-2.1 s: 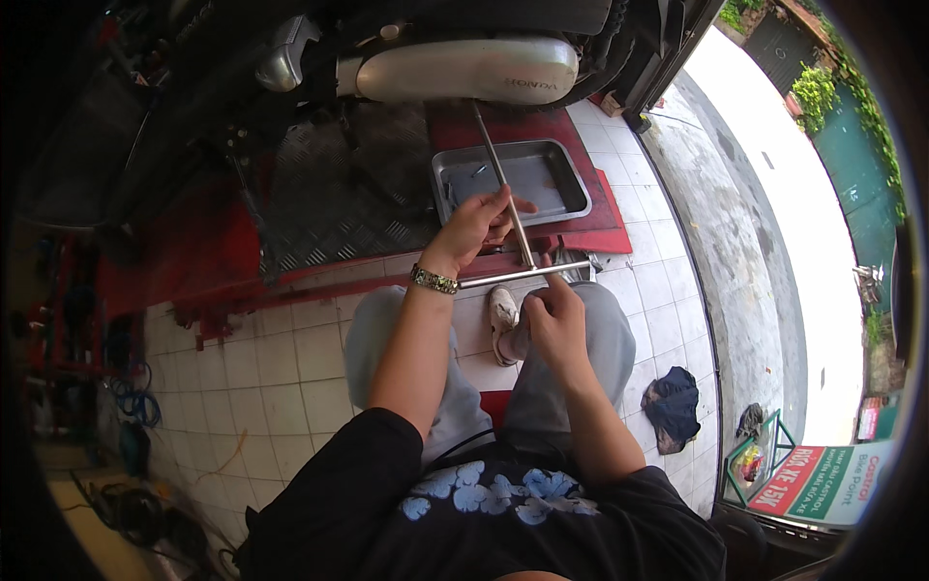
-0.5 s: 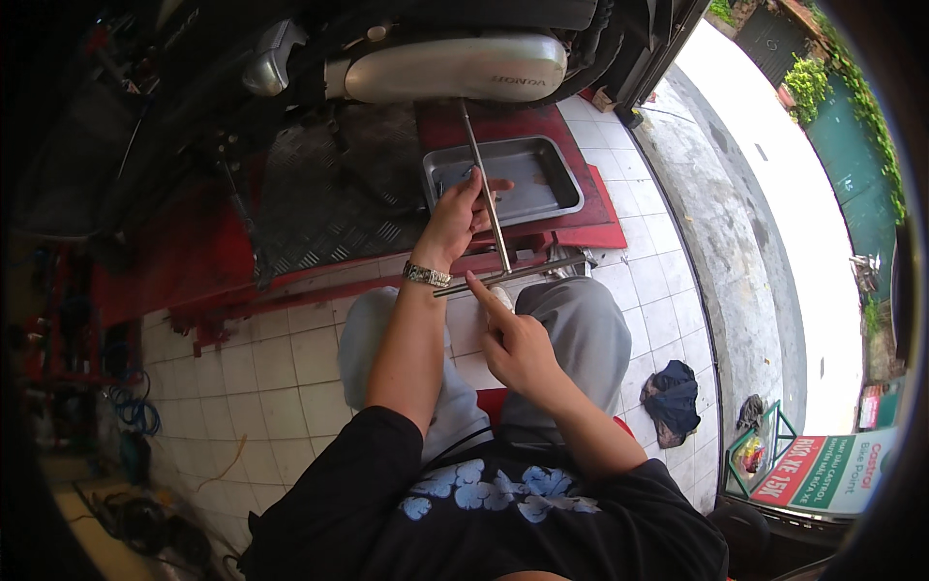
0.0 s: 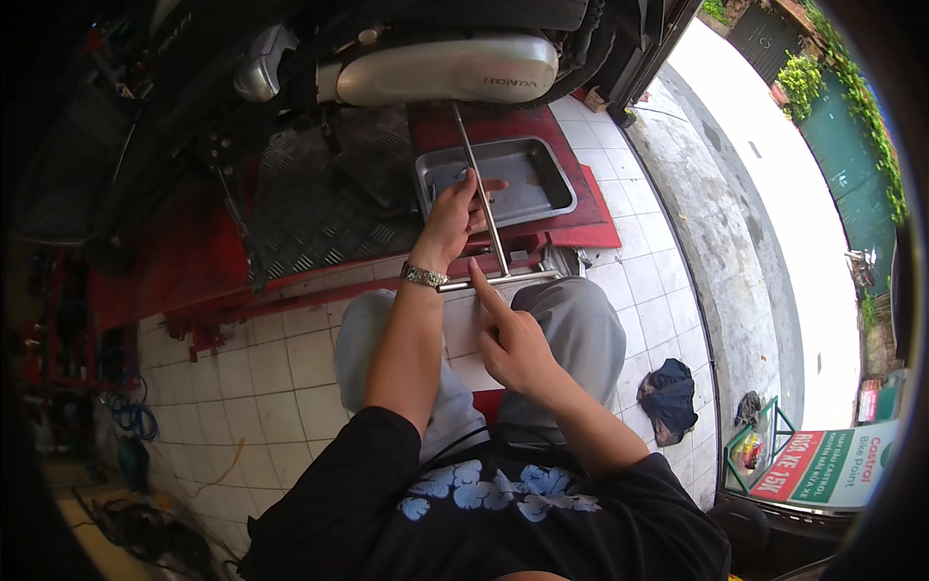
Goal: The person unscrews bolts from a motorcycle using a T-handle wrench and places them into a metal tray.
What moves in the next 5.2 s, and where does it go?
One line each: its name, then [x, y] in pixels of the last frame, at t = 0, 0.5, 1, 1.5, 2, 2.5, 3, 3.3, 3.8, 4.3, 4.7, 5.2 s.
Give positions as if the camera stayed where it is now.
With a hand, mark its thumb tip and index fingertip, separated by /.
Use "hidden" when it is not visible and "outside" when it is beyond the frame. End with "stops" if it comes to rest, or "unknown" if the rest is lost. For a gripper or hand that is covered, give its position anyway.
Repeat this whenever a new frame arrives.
left hand: [469, 167]/[501, 188] [479, 162]/[504, 187] [469, 161]/[495, 183] [463, 169]/[499, 196] [491, 194]/[521, 221] [481, 192]/[513, 214] [473, 186]/[508, 206] [467, 182]/[503, 201] [461, 179]/[498, 195] [468, 177]/[505, 194] [468, 179]/[502, 198] [474, 176]/[510, 194]
right hand: [491, 331]/[482, 264] [497, 350]/[479, 287] [494, 311]/[466, 291] [509, 263]/[492, 274] [533, 258]/[546, 227] [506, 311]/[516, 273] [489, 339]/[498, 279] [490, 341]/[498, 263] [495, 339]/[501, 263] [502, 330]/[517, 260] [486, 349]/[487, 274] [514, 325]/[529, 263]

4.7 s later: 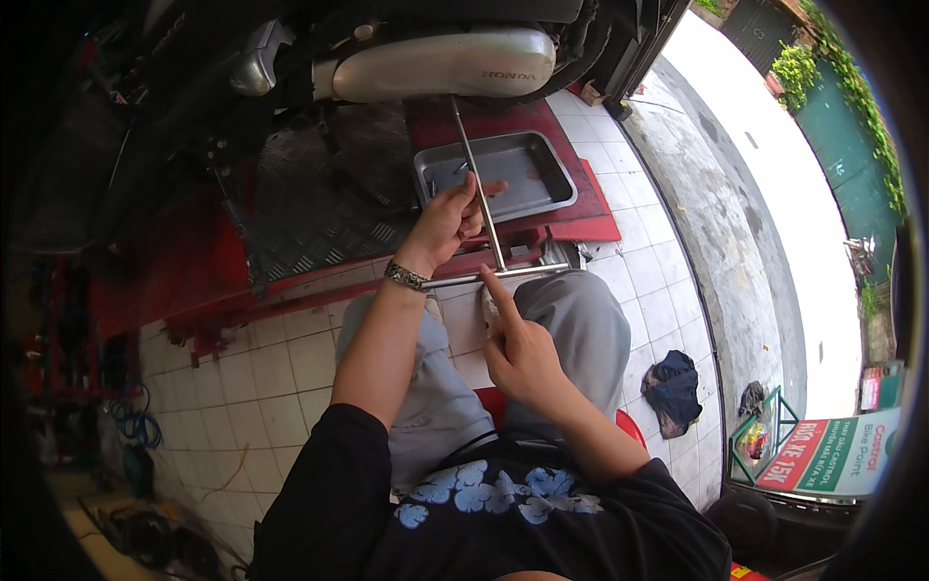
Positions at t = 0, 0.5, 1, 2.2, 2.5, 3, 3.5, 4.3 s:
left hand: [470, 173]/[504, 192] [476, 171]/[512, 188] [476, 171]/[510, 186] [494, 200]/[518, 223] [493, 194]/[519, 214] [496, 191]/[522, 209] [491, 190]/[520, 206] [482, 184]/[512, 199]
right hand: [492, 345]/[492, 269] [519, 320]/[534, 257] [511, 323]/[518, 264] [487, 328]/[476, 275] [531, 305]/[534, 246] [527, 309]/[514, 269] [543, 299]/[545, 250] [536, 306]/[545, 240]

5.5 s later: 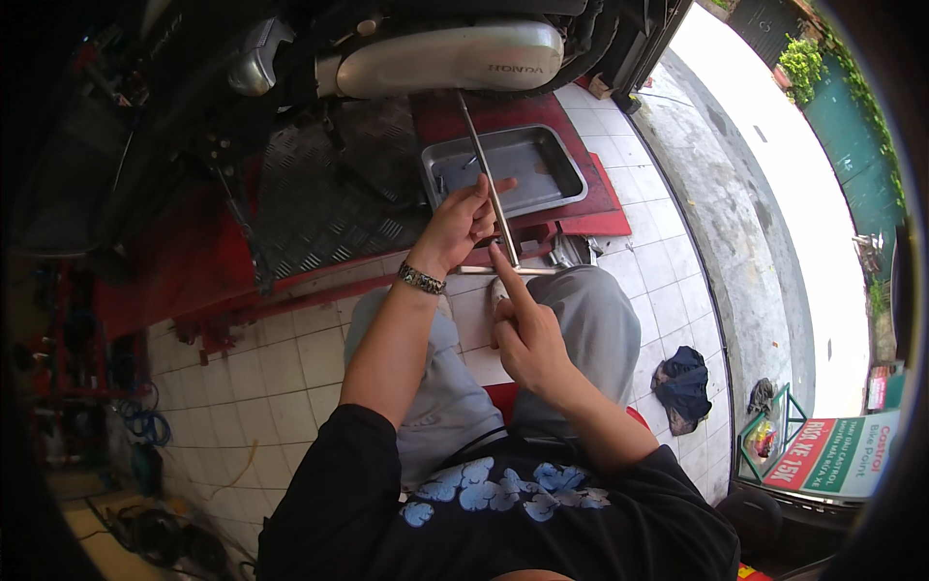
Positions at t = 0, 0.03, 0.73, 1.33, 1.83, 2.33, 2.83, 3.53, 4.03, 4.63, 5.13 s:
steel T-handle wrench: [489, 180] [487, 181] [490, 183] [487, 182] [469, 163] [463, 187] [446, 181] [446, 187] [439, 195] [436, 181] [430, 183]
small dark bolt: hidden hidden hidden hidden hidden hidden hidden [461, 146] [493, 186] stops
left hand: [481, 175]/[513, 188] [480, 175]/[512, 189] [484, 177]/[516, 192] [477, 175]/[510, 187] [480, 176]/[502, 187] [475, 181]/[498, 213] [447, 176]/[477, 206] [448, 179]/[475, 209] [437, 183]/[463, 209] [429, 170]/[456, 200] [420, 166]/[443, 201]
right hand: [507, 326]/[504, 252] [496, 332]/[489, 258] [490, 344]/[477, 284] [506, 331]/[494, 269] [560, 296]/[553, 256] [510, 136]/[497, 134] [455, 91]/[453, 91] [467, 147]/[471, 155] [509, 190]/[503, 184] [473, 278]/[466, 240] [456, 282]/[449, 240]

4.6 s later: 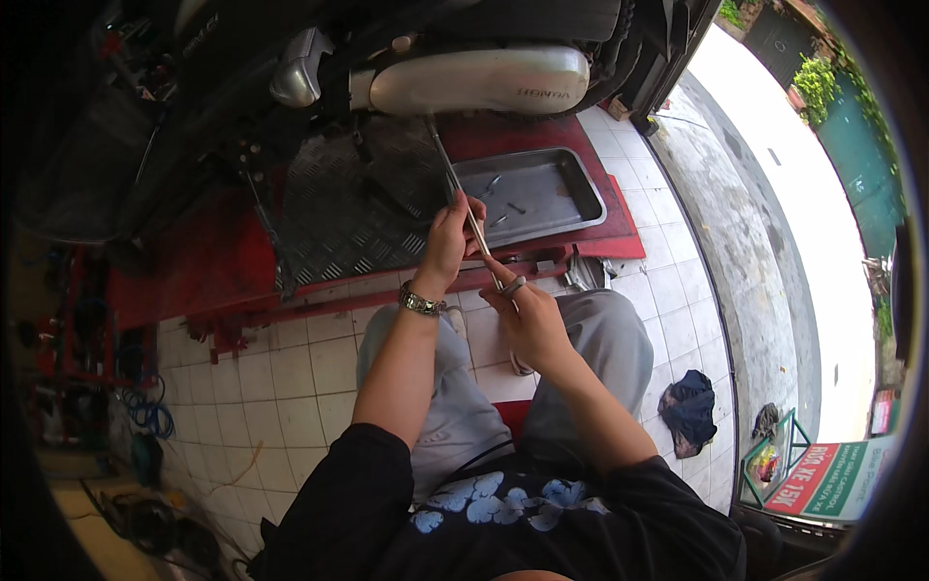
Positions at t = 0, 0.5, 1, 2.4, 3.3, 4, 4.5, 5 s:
steel T-handle wrench: [463, 200] [458, 202] [459, 201] [443, 199] stops
left hand: [457, 190]/[482, 221] [449, 186]/[470, 220] [446, 206]/[482, 227] [400, 244]/[448, 239] [430, 296]/[444, 308] [397, 320]/[382, 279] [477, 336]/[464, 297] [456, 324]/[424, 259]
right hand: [495, 297]/[490, 260] [479, 301]/[475, 260] [493, 271]/[468, 256] [443, 304]/[446, 261] [443, 194]/[417, 214] [447, 187]/[416, 203] [450, 179]/[411, 192] [447, 176]/[417, 189]

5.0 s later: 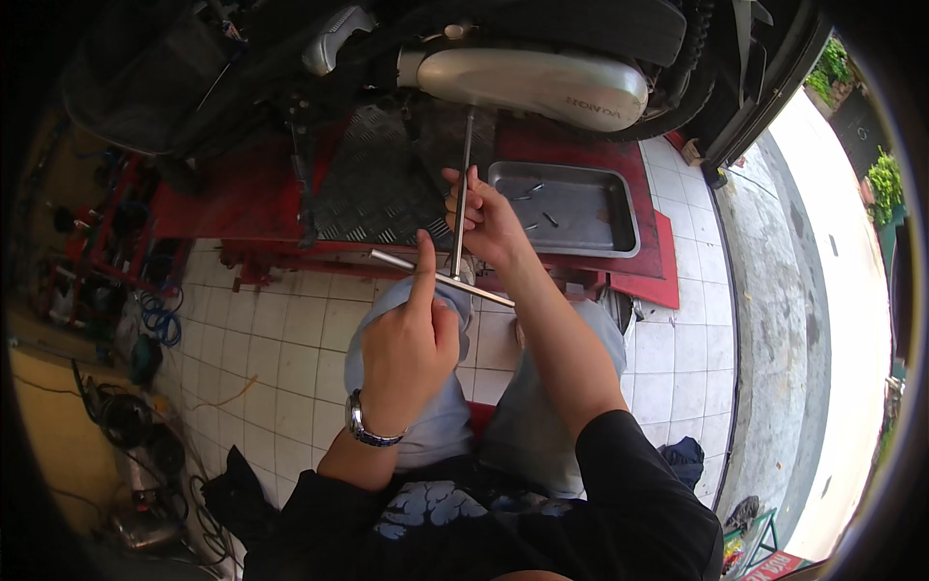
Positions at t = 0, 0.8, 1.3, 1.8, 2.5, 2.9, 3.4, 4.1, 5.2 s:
steel T-handle wrench: [463, 189] [482, 183] [457, 187] [448, 189] [472, 190] [467, 190] [453, 193] [477, 193] [459, 193]
left hand: [437, 309]/[421, 239] [473, 332]/[489, 302] [462, 300]/[474, 235] [408, 307]/[385, 239] [442, 334]/[435, 281] [503, 339]/[518, 285] [418, 309]/[399, 238] [468, 327]/[482, 280] [495, 301]/[510, 335]
right hand: [477, 168]/[447, 174] [494, 159]/[458, 162] [471, 163]/[443, 168] [463, 164]/[440, 169] [483, 157]/[464, 163] [481, 151]/[454, 158] [468, 157]/[449, 164] [484, 152]/[471, 158] [469, 158]/[459, 163]

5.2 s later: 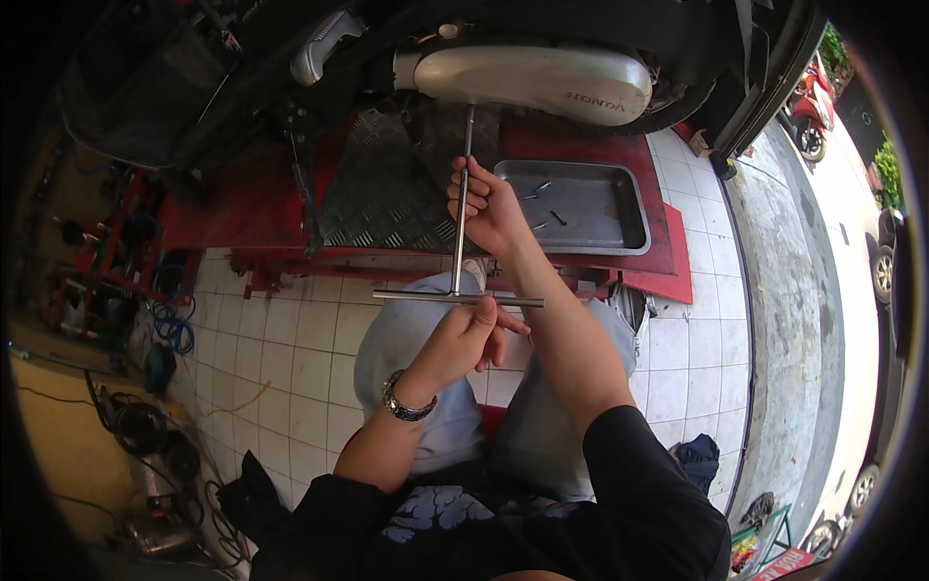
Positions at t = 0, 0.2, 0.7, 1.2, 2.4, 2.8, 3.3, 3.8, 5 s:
steel T-handle wrench: [463, 196] [471, 195] [452, 191] [460, 194] [443, 199] [449, 210] [443, 220] [463, 210] [427, 216]
left hand: [502, 306]/[518, 340] [513, 347]/[497, 327] [404, 293]/[440, 263] [441, 291]/[435, 267] [442, 277]/[416, 245] [447, 273]/[446, 242] [423, 251]/[369, 211] [481, 275]/[457, 245] [428, 257]/[417, 254]
right hand: [472, 160]/[463, 165] [480, 156]/[470, 161] [469, 162]/[451, 160] [471, 173]/[436, 177] [487, 245]/[489, 221] [467, 305]/[497, 253] [494, 288]/[485, 255] [489, 274]/[526, 234] [589, 355]/[595, 336]

